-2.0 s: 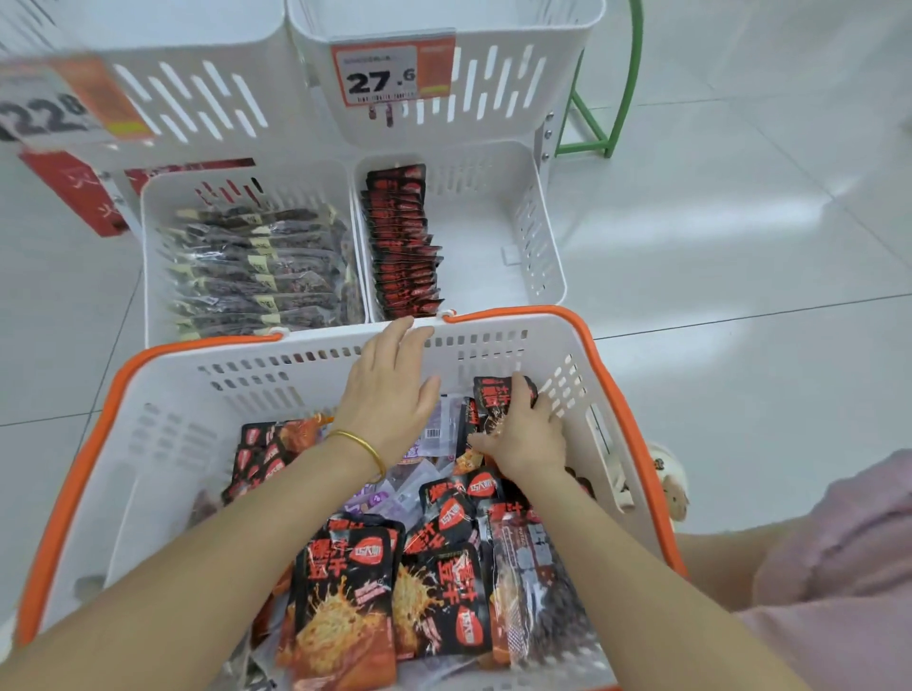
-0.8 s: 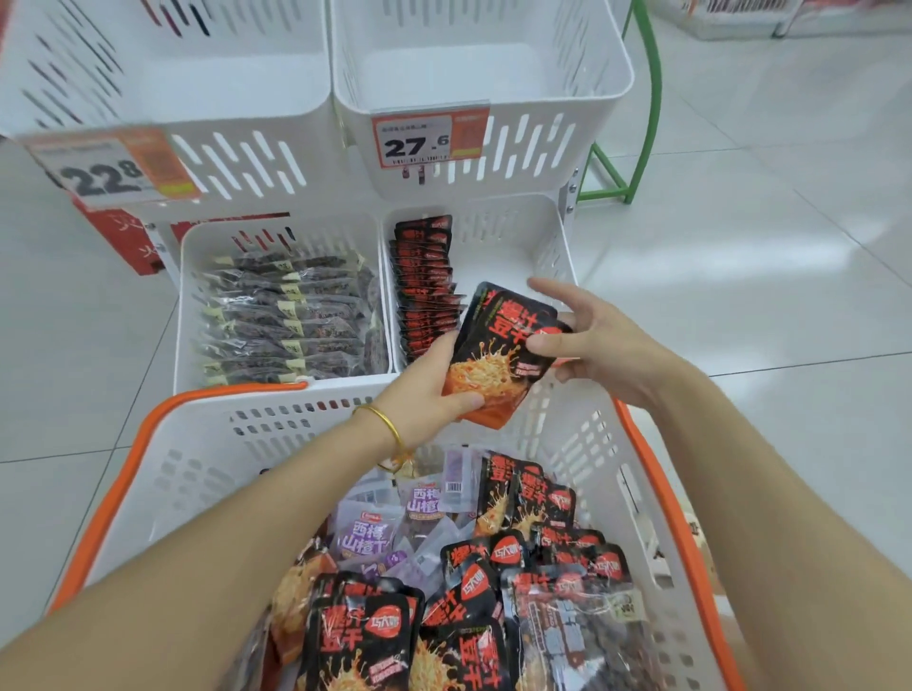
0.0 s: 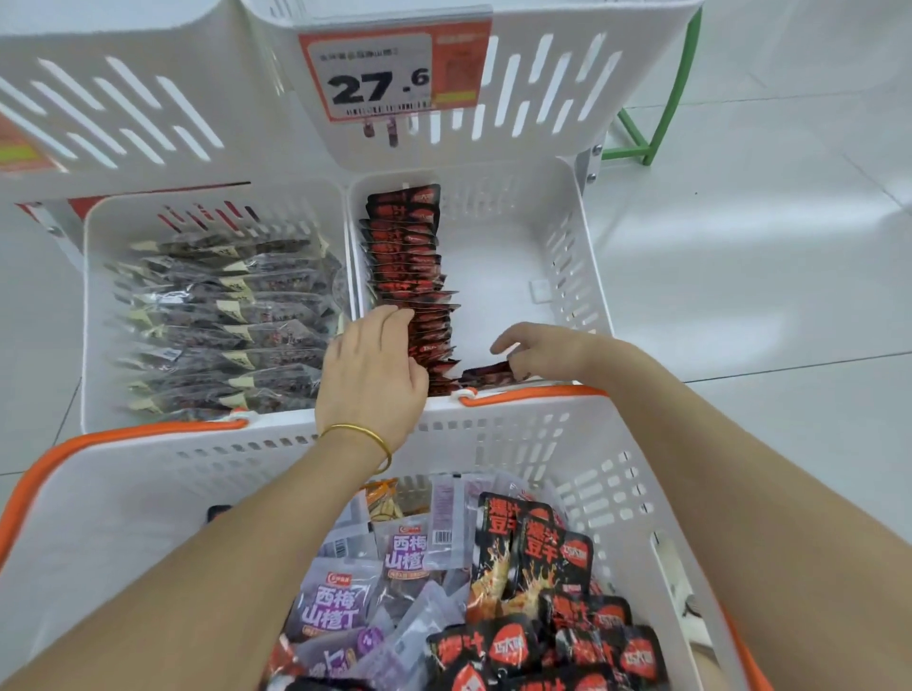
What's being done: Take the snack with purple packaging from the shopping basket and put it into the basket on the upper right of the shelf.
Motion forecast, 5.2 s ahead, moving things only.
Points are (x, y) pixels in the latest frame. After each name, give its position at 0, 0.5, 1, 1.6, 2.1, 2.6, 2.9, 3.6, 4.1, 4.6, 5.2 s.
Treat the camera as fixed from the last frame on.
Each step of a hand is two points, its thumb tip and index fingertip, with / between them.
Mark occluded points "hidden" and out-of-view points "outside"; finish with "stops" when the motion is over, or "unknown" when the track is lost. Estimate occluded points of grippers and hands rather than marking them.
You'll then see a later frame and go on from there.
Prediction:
black and orange snack packets: (527, 556) (527, 556) (528, 549) (528, 496) (522, 300) (486, 361) (483, 361) (494, 366) stops
black and orange snack packet: hidden hidden hidden hidden hidden hidden hidden (494, 688) outside (502, 681) (465, 623)
black and orange snack packet: hidden hidden hidden hidden hidden hidden hidden (593, 636) (593, 636) (593, 636) (594, 615)
left hand: (403, 358)/(403, 310) (402, 350)/(397, 310) (387, 498)/(385, 436) (528, 521)/(489, 393) (446, 356)/(401, 280) (421, 369)/(414, 303) (419, 367)/(416, 304) (439, 383)/(413, 317) (411, 591)/(406, 500) (459, 638)/(447, 533) (428, 572)/(414, 551)
right hand: (515, 363)/(491, 355) (558, 389)/(527, 385) (539, 563)/(527, 520) (506, 465)/(541, 457) (543, 295)/(536, 277) (512, 344)/(499, 339) (505, 354)/(500, 343) (571, 473)/(553, 437) (525, 645)/(549, 649) (529, 603)/(548, 603) (589, 594)/(585, 587)

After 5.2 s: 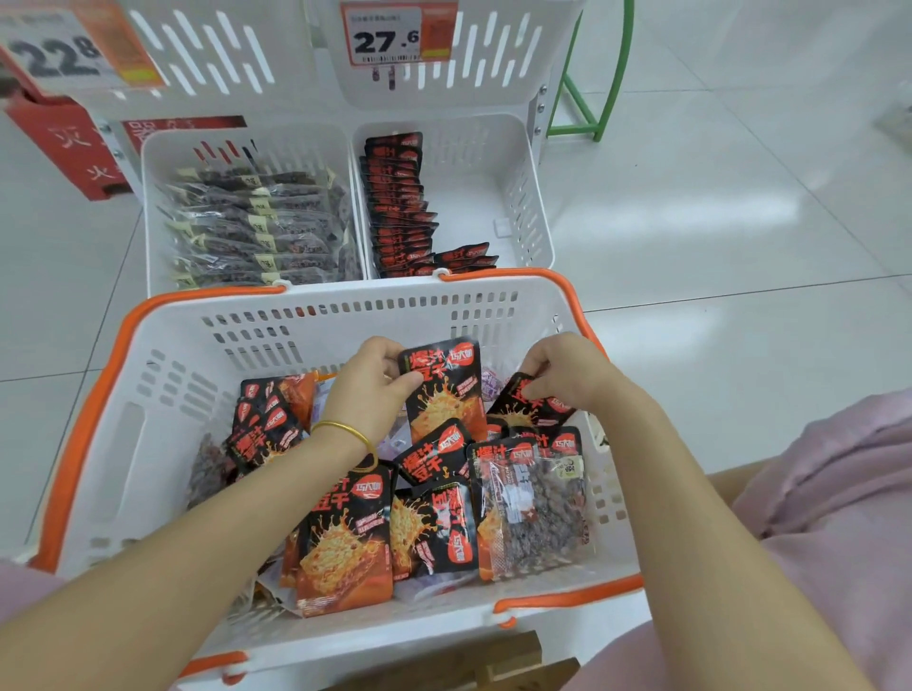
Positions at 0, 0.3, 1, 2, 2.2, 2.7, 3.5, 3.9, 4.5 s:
black and orange snack packet: (443, 389) (425, 363) (459, 331) (457, 243) (453, 240) (451, 246) (460, 239) stops
black and orange snack packet: (529, 406) (512, 379) (470, 334) (457, 236) (452, 233) (449, 238) (461, 233) stops
black and orange snack packets: hidden hidden hidden hidden hidden hidden (511, 447) (506, 458) (483, 403)
left hand: (419, 367)/(409, 358) (399, 322)/(399, 331) (459, 347)/(432, 268) (401, 254)/(401, 219) (404, 245)/(402, 223) (404, 244)/(403, 222) (414, 280)/(411, 242) (425, 381)/(427, 338) (470, 414)/(448, 347)
right hand: (525, 393)/(522, 384) (483, 344)/(485, 335) (468, 293)/(474, 254) (478, 233)/(462, 232) (465, 228)/(458, 235) (463, 217)/(461, 232) (520, 376)/(499, 366) (514, 447)/(522, 428) (505, 356)/(508, 361)

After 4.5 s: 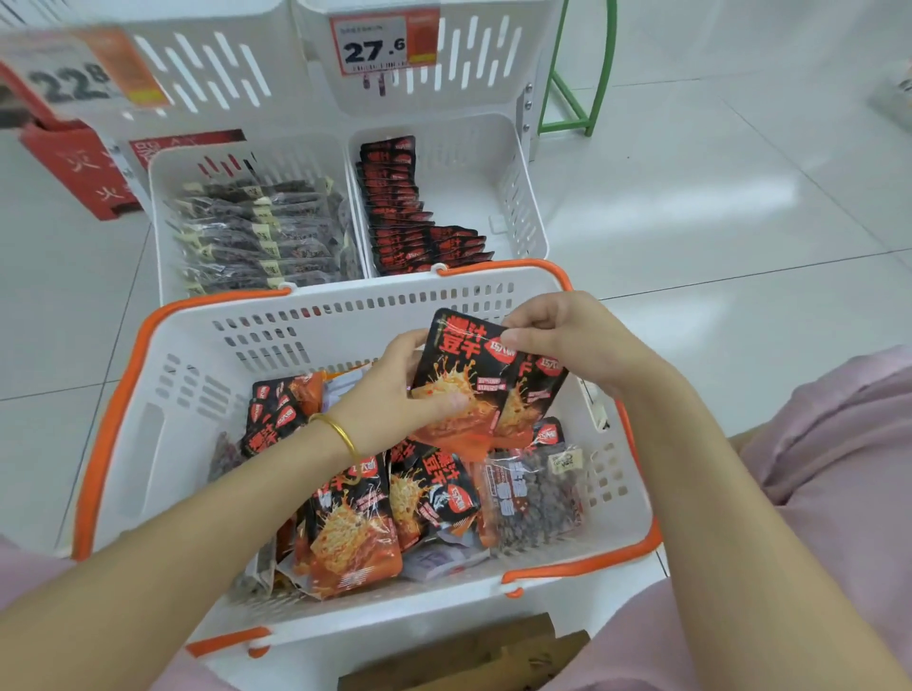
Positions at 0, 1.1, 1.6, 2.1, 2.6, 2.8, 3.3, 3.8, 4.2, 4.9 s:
black and orange snack packets: (477, 382) (471, 180) (445, 227) (447, 225) (441, 231) (440, 228) (451, 225) stops
black and orange snack packets: hidden hidden hidden hidden hidden hidden (520, 417) (507, 427) (518, 421) (464, 307)
left hand: (466, 395)/(443, 333) (418, 244)/(406, 221) (411, 253)/(405, 236) (411, 250)/(405, 231) (409, 253)/(404, 234) (409, 251)/(405, 234) (411, 239)/(398, 208) (396, 352)/(386, 306) (422, 376)/(415, 326) (465, 322)/(451, 282)
right hand: (497, 338)/(500, 343) (485, 177)/(479, 161) (470, 228)/(444, 233) (444, 230)/(448, 223) (463, 234)/(446, 228) (456, 234)/(446, 222) (510, 269)/(488, 236) (517, 435)/(508, 395) (532, 406)/(535, 400) (471, 272)/(482, 265)

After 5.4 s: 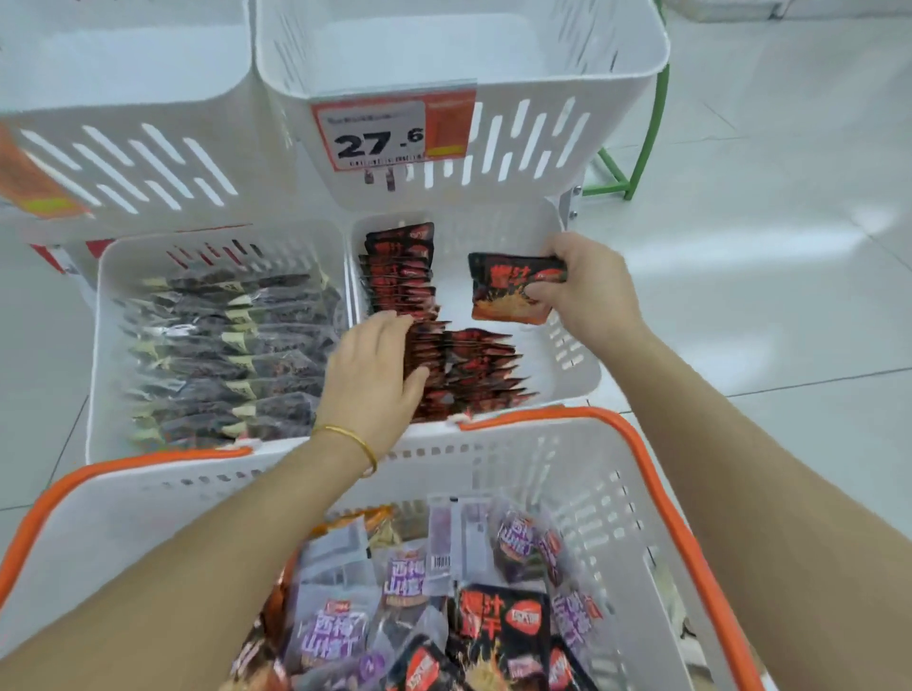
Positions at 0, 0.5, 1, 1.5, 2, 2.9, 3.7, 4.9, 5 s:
black and orange snack packets: (513, 288) (462, 320) (473, 327) (473, 327) (473, 327) (473, 327) (473, 327) hidden hidden
black and orange snack packet: (503, 637) (503, 637) (503, 637) (504, 640) (450, 659) (363, 616) (487, 470) (469, 311) (469, 311)
black and orange snack packet: hidden hidden outside outside outside outside (493, 476) (468, 304) (468, 304)
left hand: (421, 365)/(404, 316) (419, 371)/(405, 334) (413, 370)/(401, 323) (382, 605)/(380, 527) (425, 636)/(419, 611) (327, 589)/(324, 589) (479, 473)/(453, 436) (424, 370)/(412, 336) (424, 370)/(407, 330)
right hand: (532, 287)/(534, 269) (494, 321)/(467, 313) (543, 372)/(515, 336) (519, 614)/(533, 610) (476, 601)/(481, 605) (471, 683)/outside (503, 453)/(492, 418) (528, 322)/(510, 289) (535, 402)/(515, 365)

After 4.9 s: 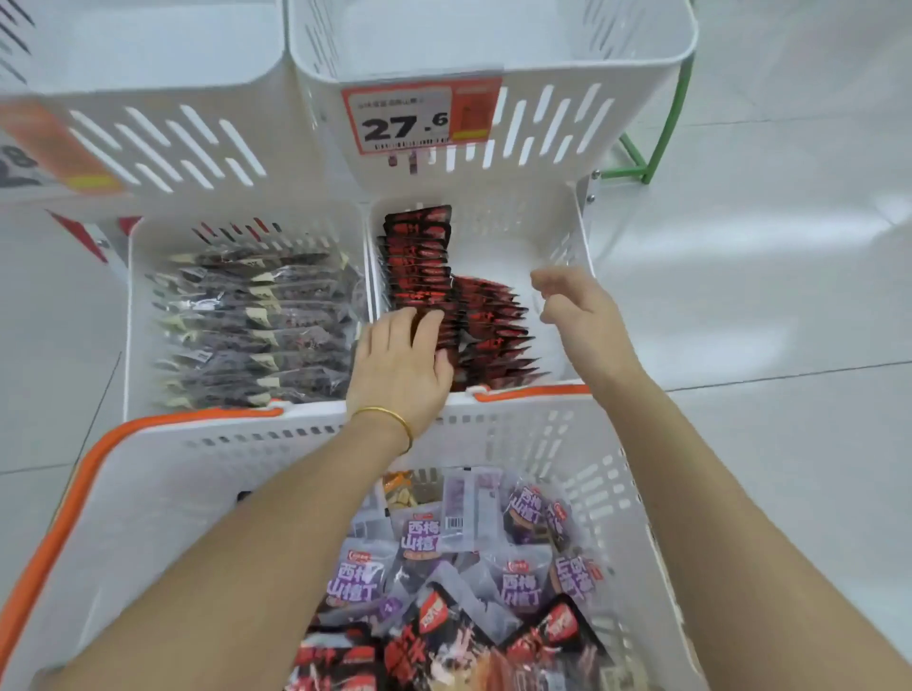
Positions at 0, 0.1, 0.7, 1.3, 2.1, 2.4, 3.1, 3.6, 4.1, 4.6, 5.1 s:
black and orange snack packets: (553, 634) (553, 634) (565, 640) outside (446, 577) (468, 474) (476, 271) stops
purple snack packet: hidden hidden hidden hidden hidden (577, 584) (577, 584) (577, 584) (530, 575) (524, 599) (482, 585)
left hand: (442, 349)/(430, 316) (442, 349)/(425, 310) (383, 552)/(372, 488) (357, 548)/(345, 487) (461, 583)/(407, 525) (470, 481)/(445, 388) (446, 351)/(434, 301) (435, 349)/(431, 308) (408, 500)/(397, 435) (497, 634)/(461, 499) (469, 616)/(451, 514)
right hand: (544, 305)/(527, 272) (549, 382)/(531, 346) (559, 605)/(550, 614) (441, 644)/(441, 625) (462, 508)/(478, 496) (481, 454)/(474, 424) (495, 271)/(482, 264) (511, 275)/(511, 255) (532, 576)/(519, 550) (537, 550)/(527, 566) (551, 596)/(546, 596)

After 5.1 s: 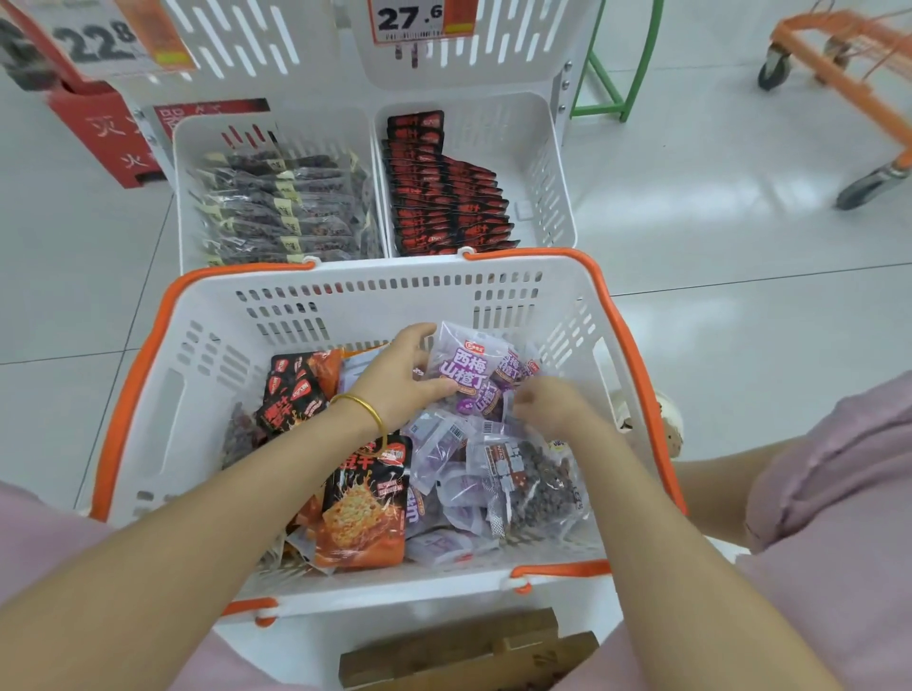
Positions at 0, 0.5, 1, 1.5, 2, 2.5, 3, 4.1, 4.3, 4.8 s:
purple snack packet: (467, 365) (448, 353) (414, 306) (393, 293) (384, 293) (385, 282) (385, 271) (426, 145) (415, 108) outside
purple snack packet: (492, 445) (489, 410) (482, 342) (488, 339) (437, 309) (425, 308) (425, 322) (445, 146) (434, 108) outside
left hand: (458, 382)/(444, 324) (442, 363)/(431, 324) (410, 312)/(391, 303) (385, 295)/(369, 294) (384, 285)/(392, 284) (427, 288)/(397, 270) (407, 284)/(391, 273) (458, 173)/(412, 120) (444, 131)/(386, 73) (394, 137)/(383, 110)
right hand: (520, 404)/(517, 410) (491, 405)/(496, 408) (511, 330)/(514, 325) (509, 315)/(514, 319) (463, 326)/(447, 297) (436, 324)/(451, 285) (427, 314)/(438, 335) (426, 85)/(427, 54) (415, 87)/(403, 35) outside

